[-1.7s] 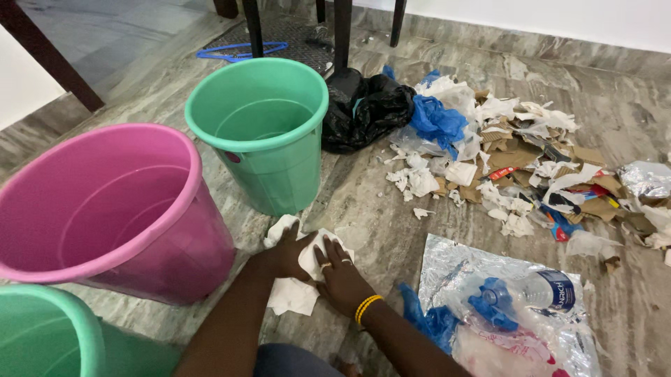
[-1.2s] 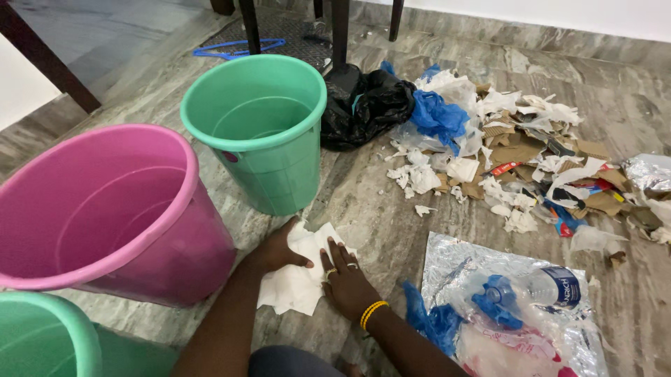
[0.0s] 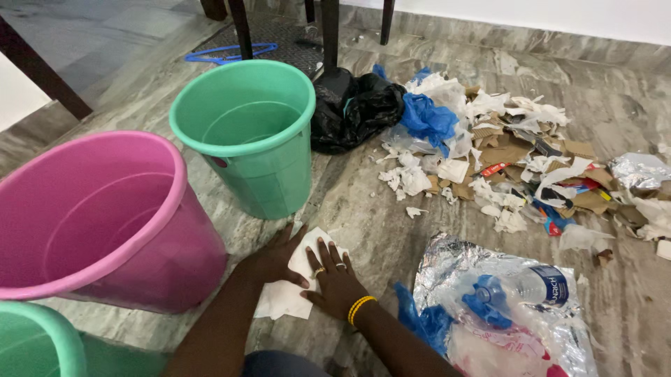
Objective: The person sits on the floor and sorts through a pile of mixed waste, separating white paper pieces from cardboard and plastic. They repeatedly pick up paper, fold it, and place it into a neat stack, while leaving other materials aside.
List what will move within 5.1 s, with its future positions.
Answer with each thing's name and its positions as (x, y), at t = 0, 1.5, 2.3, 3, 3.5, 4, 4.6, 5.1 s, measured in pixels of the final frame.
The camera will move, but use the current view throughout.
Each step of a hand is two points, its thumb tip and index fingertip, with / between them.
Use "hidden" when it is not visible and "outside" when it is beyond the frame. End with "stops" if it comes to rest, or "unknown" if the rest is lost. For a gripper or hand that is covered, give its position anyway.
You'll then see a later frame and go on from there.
stack of white tissue sheets: (299, 274) (298, 280) (294, 289) (297, 284) stops
crumpled white tissue: (407, 179) (407, 179) (407, 179) (407, 179) (407, 179) (407, 179) (409, 172) (461, 176)
left hand: (306, 288)/(305, 225) (306, 264)/(290, 220) (307, 253)/(307, 233) (300, 255)/(311, 234) (327, 242)/(325, 218) (405, 216)/(406, 186) (406, 216)/(407, 191) (448, 190)/(440, 174)
right hand: (301, 292)/(311, 248) (315, 298)/(327, 266) (297, 291)/(314, 250) (303, 291)/(323, 246) (315, 285)/(331, 240) (411, 233)/(412, 206) (416, 197)/(432, 191) (454, 198)/(463, 180)

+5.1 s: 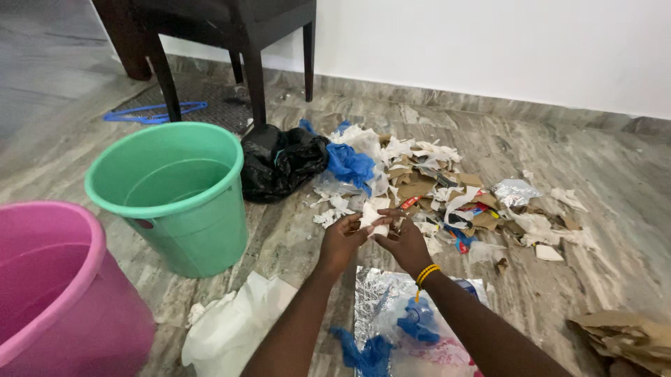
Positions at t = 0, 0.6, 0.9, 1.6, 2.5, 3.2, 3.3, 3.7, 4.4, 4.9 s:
crumpled white tissue: (374, 216) (409, 243) (412, 259) (410, 268) (311, 276) (229, 318) (230, 321) (236, 317) (234, 319) (240, 322)
left hand: (369, 228)/(362, 214) (392, 245)/(384, 242) (410, 270)/(399, 238) (399, 281)/(393, 240) (273, 298)/(277, 263) (188, 351)/(198, 332) (194, 344)/(189, 338) (229, 335)/(214, 344) (232, 352)/(196, 287) (235, 350)/(216, 297)
right hand: (373, 235)/(378, 218) (422, 242)/(417, 226) (424, 256)/(414, 248) (429, 263)/(418, 248) (346, 274)/(351, 249) (259, 312)/(262, 291) (259, 309)/(262, 295) (266, 319)/(267, 312) (246, 343)/(262, 304) (250, 343)/(260, 301)

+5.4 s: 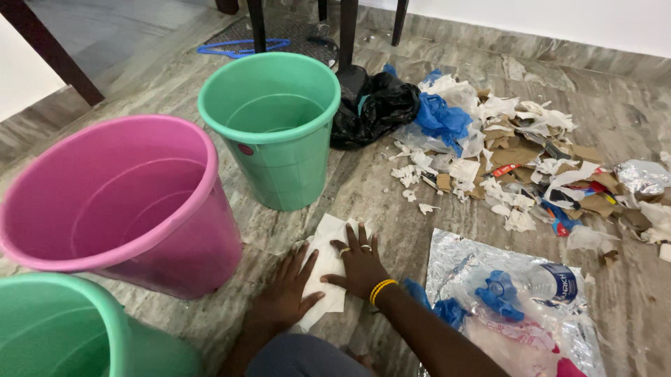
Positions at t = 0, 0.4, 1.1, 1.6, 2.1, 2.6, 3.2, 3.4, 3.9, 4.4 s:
crumpled white tissue: (322, 259) (321, 260) (315, 257) (325, 214) (325, 214) (325, 214) (325, 214) hidden hidden hidden
torn white tissue piece: (407, 175) (407, 175) (407, 175) (407, 175) (407, 175) (407, 175) (402, 171) (385, 194) (335, 249) (305, 279)
left hand: (320, 297)/(314, 252) (322, 298)/(309, 248) (323, 288)/(306, 232) (378, 226)/(378, 169) (408, 228)/(398, 182) (404, 226)/(391, 185) (366, 181)/(356, 188) (330, 181)/(341, 186) (319, 239)/(301, 226) (315, 301)/(311, 265)
right hand: (322, 281)/(334, 241) (322, 287)/(337, 234) (323, 290)/(329, 233) (378, 262)/(383, 215) (438, 225)/(430, 200) (411, 184)/(401, 165) (405, 176)/(409, 173) (386, 201)/(393, 207) (337, 267)/(334, 251) (319, 293)/(314, 281)

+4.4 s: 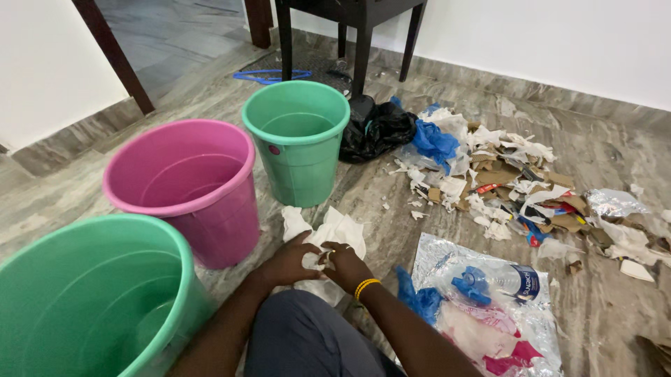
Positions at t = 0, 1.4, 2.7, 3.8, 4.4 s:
stack of white tissue sheets: (330, 243) (329, 245) (318, 250) stops
torn white tissue piece: (313, 261) (327, 251) (312, 251) hidden hidden
left hand: (321, 279)/(319, 251) (325, 269)/(326, 237) (321, 263)/(300, 221) (321, 291)/(315, 233) (322, 278)/(317, 232)
right hand: (325, 273)/(321, 263) (328, 265)/(346, 220) (333, 270)/(316, 234) (323, 275)/(324, 229) (332, 274)/(324, 233)

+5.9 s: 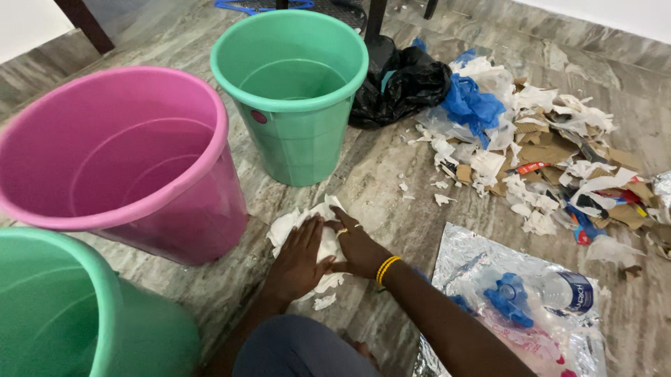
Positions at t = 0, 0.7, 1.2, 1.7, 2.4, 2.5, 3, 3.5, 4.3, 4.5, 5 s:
stack of white tissue sheets: (320, 245) (322, 252) (314, 239) (316, 237) (312, 254) (313, 256) (331, 254) (312, 246) (338, 248) (340, 247) (327, 252)
left hand: (333, 260)/(319, 221) (322, 304)/(323, 223) (325, 284)/(333, 239) (326, 267)/(323, 230) (312, 266)/(323, 231) (309, 265)/(322, 231) (335, 242)/(347, 219) (340, 234)/(340, 232) (340, 258)/(332, 198) (333, 257)/(333, 217) (325, 254)/(331, 225)
right hand: (327, 271)/(327, 224) (326, 278)/(329, 226) (325, 280)/(328, 226) (325, 279)/(329, 224) (326, 283)/(330, 226) (328, 285)/(332, 229) (349, 292)/(357, 238) (388, 279)/(393, 235) (372, 235)/(367, 231) (372, 240)/(372, 227) (364, 251)/(362, 246)

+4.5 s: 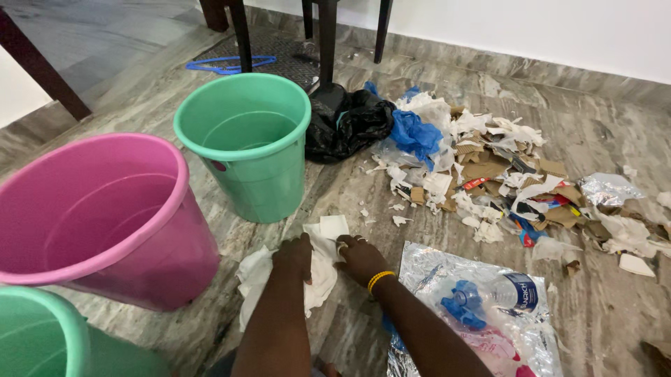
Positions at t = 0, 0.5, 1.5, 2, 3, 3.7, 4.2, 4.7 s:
stack of white tissue sheets: (312, 272) (301, 279) (285, 278) stops
small white paper scrap: (399, 220) (399, 220) (399, 220) (400, 218) (401, 213) (433, 208) (305, 234) (279, 259)
left hand: (307, 283)/(304, 245) (301, 282)/(305, 253) (343, 248)/(334, 209) (373, 216)/(372, 200) (378, 216)/(374, 217) (428, 205)/(426, 199) (298, 233)/(298, 220) (271, 251)/(266, 249)
right hand: (341, 262)/(341, 250) (336, 273)/(334, 269) (363, 251)/(357, 236) (402, 217)/(392, 203) (404, 213)/(396, 211) (441, 214)/(435, 206) (304, 242)/(298, 231) (282, 272)/(279, 266)

